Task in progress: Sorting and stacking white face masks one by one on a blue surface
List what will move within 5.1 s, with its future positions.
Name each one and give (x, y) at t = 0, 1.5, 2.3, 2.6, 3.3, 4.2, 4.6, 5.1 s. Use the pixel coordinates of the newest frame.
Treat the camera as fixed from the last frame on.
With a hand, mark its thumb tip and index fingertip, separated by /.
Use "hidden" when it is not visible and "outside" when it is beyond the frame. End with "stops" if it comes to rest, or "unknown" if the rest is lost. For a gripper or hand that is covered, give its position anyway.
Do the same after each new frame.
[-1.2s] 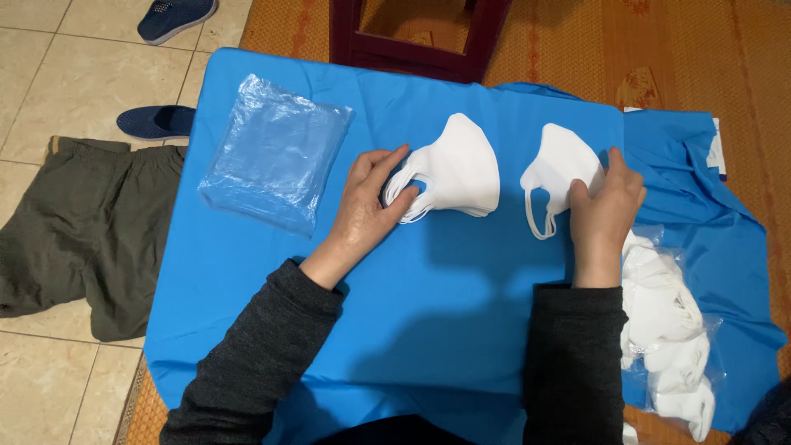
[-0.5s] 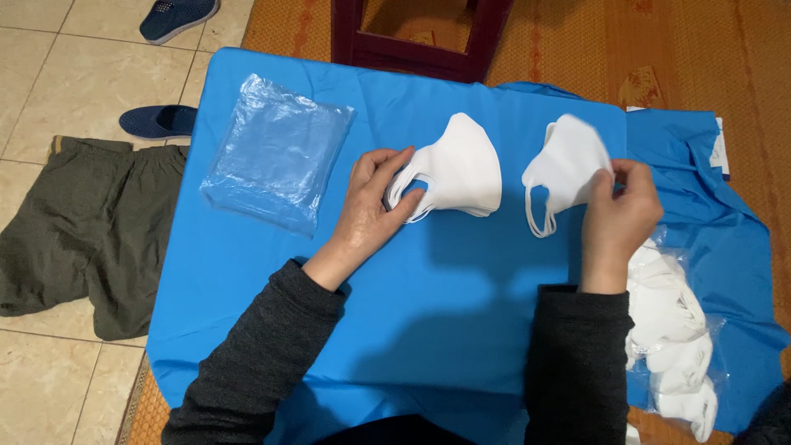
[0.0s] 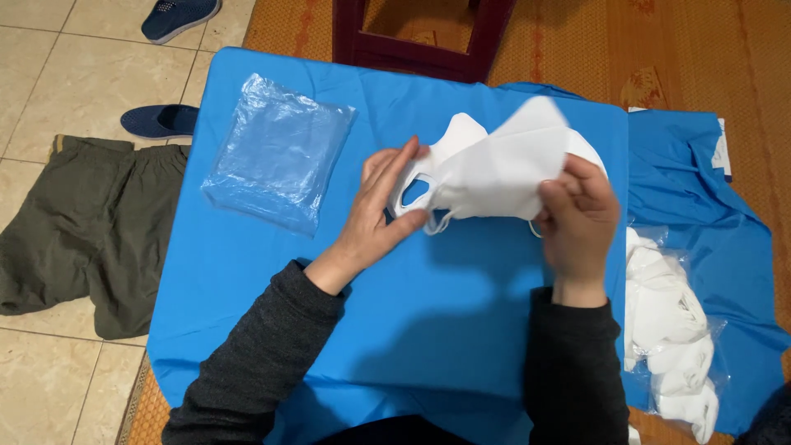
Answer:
white face mask: (509, 167) (462, 165) (462, 165) (462, 165) hidden hidden hidden hidden
white face mask: (578, 153) (578, 153) (559, 168) (589, 141) (472, 153) (459, 164) (459, 162) hidden
stack of white face masks: (452, 155) (452, 155) (452, 155) (452, 155) (452, 155) (452, 155) (452, 155) (478, 176)
left hand: (430, 210)/(412, 140) (409, 188)/(404, 153) (418, 189)/(410, 150) (421, 190)/(412, 147) (397, 178)/(394, 135) (410, 182)/(406, 144) (406, 180)/(406, 144) (444, 162)/(411, 132)
right hand: (546, 181)/(559, 159) (525, 168)/(521, 154) (594, 182)/(594, 166) (627, 166)/(630, 158) (512, 178)/(527, 143) (496, 172)/(502, 145) stops

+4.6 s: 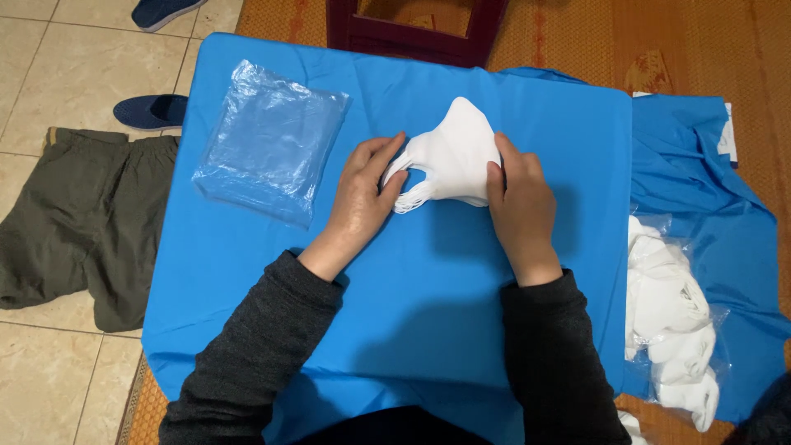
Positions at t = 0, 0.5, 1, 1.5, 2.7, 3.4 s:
stack of white face masks: (454, 159) (460, 160) (464, 161) (460, 173) stops
left hand: (403, 171)/(402, 133) (441, 151)/(408, 120) (464, 155)/(438, 140) (453, 199)/(447, 146) (454, 200)/(443, 154) (456, 196)/(443, 154)
right hand: (494, 163)/(500, 138) (492, 163)/(503, 134) (493, 168)/(506, 136) (458, 201)/(495, 131) (451, 210)/(475, 145) (454, 201)/(483, 137)

